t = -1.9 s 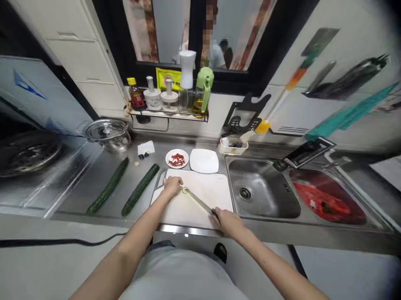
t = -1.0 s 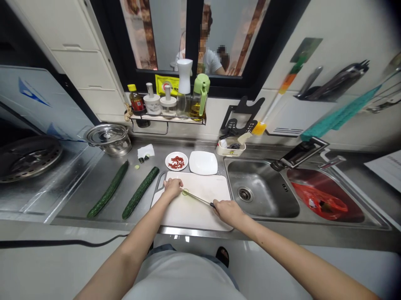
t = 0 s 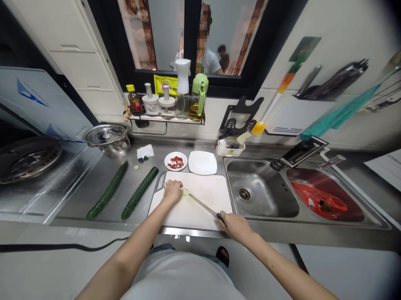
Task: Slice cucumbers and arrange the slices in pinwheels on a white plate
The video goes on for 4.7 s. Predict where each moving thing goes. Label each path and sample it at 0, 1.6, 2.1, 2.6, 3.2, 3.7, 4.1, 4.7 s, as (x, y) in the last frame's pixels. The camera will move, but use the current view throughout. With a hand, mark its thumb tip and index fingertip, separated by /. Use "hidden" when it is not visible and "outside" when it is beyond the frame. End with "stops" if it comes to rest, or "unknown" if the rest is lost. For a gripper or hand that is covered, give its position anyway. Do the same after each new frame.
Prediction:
cleaver with black handle: (207, 208) (201, 201) (213, 202) (224, 202) (227, 202) (226, 198) stops
thin cucumber slice: (185, 193) (178, 198) (167, 203) (165, 203) (168, 198) hidden hidden hidden
left hand: (180, 190)/(182, 188) (176, 197)/(175, 195) (165, 203)/(163, 201) (160, 203)/(161, 200) (172, 196)/(173, 196) (189, 174)/(186, 177) (192, 170)/(190, 173) (190, 173)/(190, 175)
right hand: (219, 219)/(221, 218) (206, 210)/(208, 215) unknown

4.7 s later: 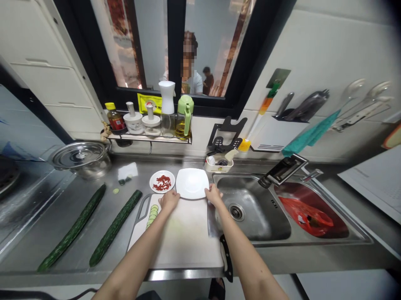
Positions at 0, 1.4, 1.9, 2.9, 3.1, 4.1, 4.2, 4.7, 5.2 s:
white square plate: (192, 183) (180, 224) (179, 228) stops
thin cucumber slice: hidden (148, 235) (148, 235) (163, 230) (166, 231) (173, 219) (174, 218) (179, 216) (181, 213)
left hand: (177, 194)/(177, 197) (152, 242)/(151, 253) (144, 239)/(140, 238) (161, 231)/(157, 230) (165, 231)/(163, 226) (176, 223)/(172, 228) (177, 224)/(172, 225) (183, 218)/(179, 218) (180, 211)/(178, 213)
right hand: (207, 189)/(208, 187) (200, 230)/(201, 225) (203, 229)/(206, 220) (170, 230)/(166, 222) (170, 229)/(167, 230) (183, 226)/(178, 226) (183, 225)/(179, 226) (186, 218)/(184, 221) (185, 213)/(184, 216)

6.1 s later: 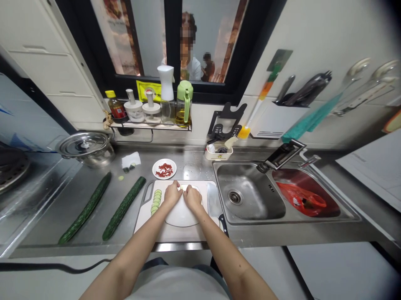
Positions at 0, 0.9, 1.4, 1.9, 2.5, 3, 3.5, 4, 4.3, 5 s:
thin cucumber slice: hidden hidden hidden (155, 208) (155, 208) (154, 212) (166, 203) (172, 195) (173, 196) (169, 194)
left hand: (180, 189)/(179, 186) (182, 189)/(182, 187) (181, 189)/(182, 186) (155, 206)/(155, 204) (154, 212)/(151, 212) (154, 210)/(152, 209) (167, 200)/(162, 194) (165, 190)/(174, 197) (171, 188)/(179, 198) (173, 195)/(167, 187)
right hand: (187, 191)/(187, 189) (186, 193)/(184, 192) (189, 193)/(187, 189) (191, 201)/(188, 197) (193, 203)/(190, 199) (193, 204)/(190, 200) (174, 197)/(171, 193) (177, 189)/(176, 192) (178, 189)/(177, 194) (179, 191)/(178, 195)

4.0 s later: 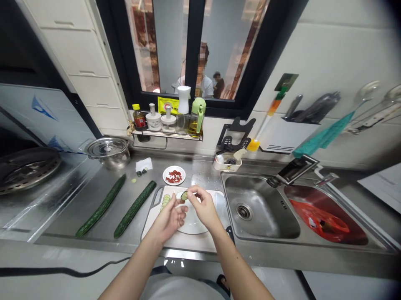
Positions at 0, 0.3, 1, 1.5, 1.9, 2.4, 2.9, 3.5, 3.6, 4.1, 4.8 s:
left hand: (176, 192)/(184, 201) (182, 192)/(189, 202) (185, 197)/(179, 190) (186, 197)/(177, 190) (188, 198)/(181, 187) (188, 194)/(186, 191) (186, 197)/(187, 194) stops
right hand: (188, 192)/(187, 195) (190, 192)/(188, 197) (189, 194)/(189, 198) (188, 196)/(189, 200) (190, 195)/(191, 199) (194, 190)/(194, 193) (196, 194)/(194, 195) stops

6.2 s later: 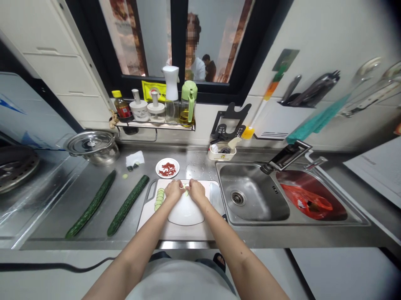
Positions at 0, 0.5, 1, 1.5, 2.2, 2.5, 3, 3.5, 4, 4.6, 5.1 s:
left hand: (185, 189)/(181, 188) (184, 189)/(182, 189) (184, 189)/(181, 189) (183, 189)/(182, 189) (183, 192)/(184, 191) (183, 193)/(185, 193) (183, 194)/(185, 194) (183, 195)/(185, 195) (162, 195)/(164, 192) (156, 210)/(153, 208) (157, 208)/(155, 207)
right hand: (188, 186)/(189, 185) (188, 186)/(189, 186) (190, 188)/(190, 187) (191, 189)/(190, 189) (192, 190)/(191, 189) (193, 190)/(191, 189) (191, 189)/(191, 188) (191, 190)/(191, 188) (202, 197)/(199, 196) (203, 206)/(200, 207) (201, 206)/(198, 206)

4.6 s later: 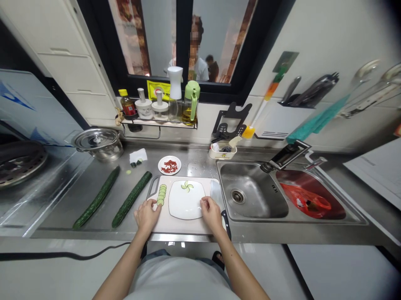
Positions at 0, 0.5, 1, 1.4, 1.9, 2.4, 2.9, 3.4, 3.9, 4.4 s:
thin cucumber slice: (160, 203) (160, 202) (176, 193) (178, 191) (182, 188) (183, 186) (186, 185) (195, 191) (199, 199) (199, 198)
left hand: (159, 204)/(156, 202) (160, 202)/(158, 201) (173, 195)/(173, 194) (177, 195)/(174, 189) (179, 188)/(180, 185) (184, 190)/(179, 180) (187, 188)/(181, 178) (197, 192)/(192, 184) (196, 197)/(196, 191) (195, 196)/(199, 193)
right hand: (204, 201)/(201, 202) (202, 201)/(199, 202) (182, 196)/(177, 191) (184, 192)/(179, 191) (189, 192)/(183, 190) (188, 193)/(184, 191) (190, 190)/(188, 191) (199, 193)/(198, 196) (203, 198)/(202, 200) (203, 199)/(202, 200)

